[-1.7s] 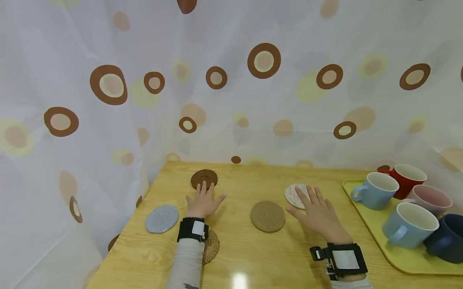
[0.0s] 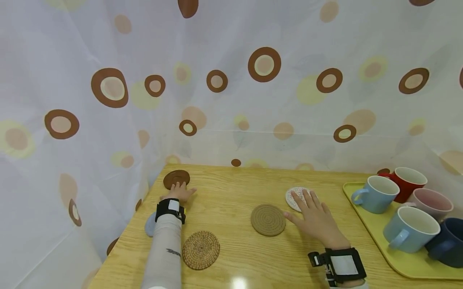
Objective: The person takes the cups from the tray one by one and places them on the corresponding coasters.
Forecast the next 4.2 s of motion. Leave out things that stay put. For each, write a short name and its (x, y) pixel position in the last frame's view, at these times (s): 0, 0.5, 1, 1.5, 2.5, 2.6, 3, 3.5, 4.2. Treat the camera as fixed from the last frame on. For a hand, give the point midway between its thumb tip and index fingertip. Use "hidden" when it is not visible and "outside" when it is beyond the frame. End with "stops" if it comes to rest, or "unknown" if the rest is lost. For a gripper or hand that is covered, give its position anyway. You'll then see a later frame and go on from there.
light blue coaster: (156, 224) (156, 224) (156, 224) (161, 221) (184, 208) (189, 206) (202, 197) (209, 188) (208, 182)
left hand: (198, 183) (195, 182) (188, 196) (182, 219) (207, 209) (212, 207) (224, 200) (229, 190) (229, 185)

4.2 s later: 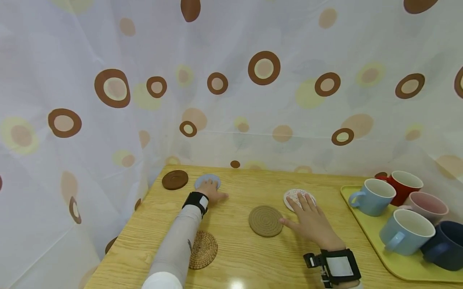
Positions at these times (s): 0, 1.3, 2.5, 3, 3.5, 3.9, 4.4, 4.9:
tan rope coaster: (266, 221) (266, 221) (258, 214) (246, 202) (241, 193) (240, 189) stops
left hand: (229, 186) (230, 210) (208, 212) unknown
right hand: (286, 206) (285, 207) (249, 223) (240, 210) (235, 199) (235, 195) (234, 193) (246, 190)

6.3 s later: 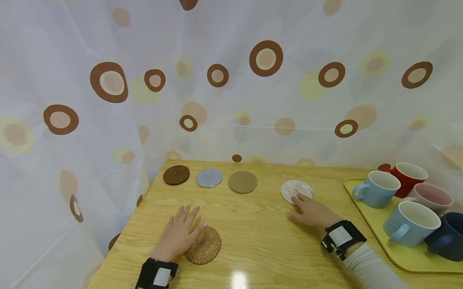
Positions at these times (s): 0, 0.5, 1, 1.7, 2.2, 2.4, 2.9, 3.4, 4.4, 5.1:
white speckled coaster: (297, 192) (287, 187) (282, 184) stops
woven rattan coaster: (203, 245) (203, 245) (203, 245) (203, 245) (203, 245) (202, 245) (205, 243) (237, 226) (312, 206) (317, 189)
right hand: (292, 204) (282, 199) (277, 195) (255, 198) (215, 226) (205, 241) (205, 253) (235, 233) (305, 209) (309, 191)

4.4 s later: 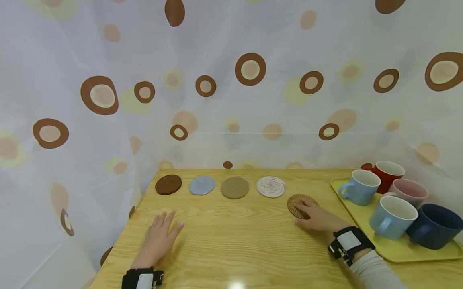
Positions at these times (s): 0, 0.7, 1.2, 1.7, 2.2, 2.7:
woven rattan coaster: (302, 206) (307, 191) stops
right hand: (296, 210) (299, 193) (300, 190) (307, 195) (336, 213) (380, 226)

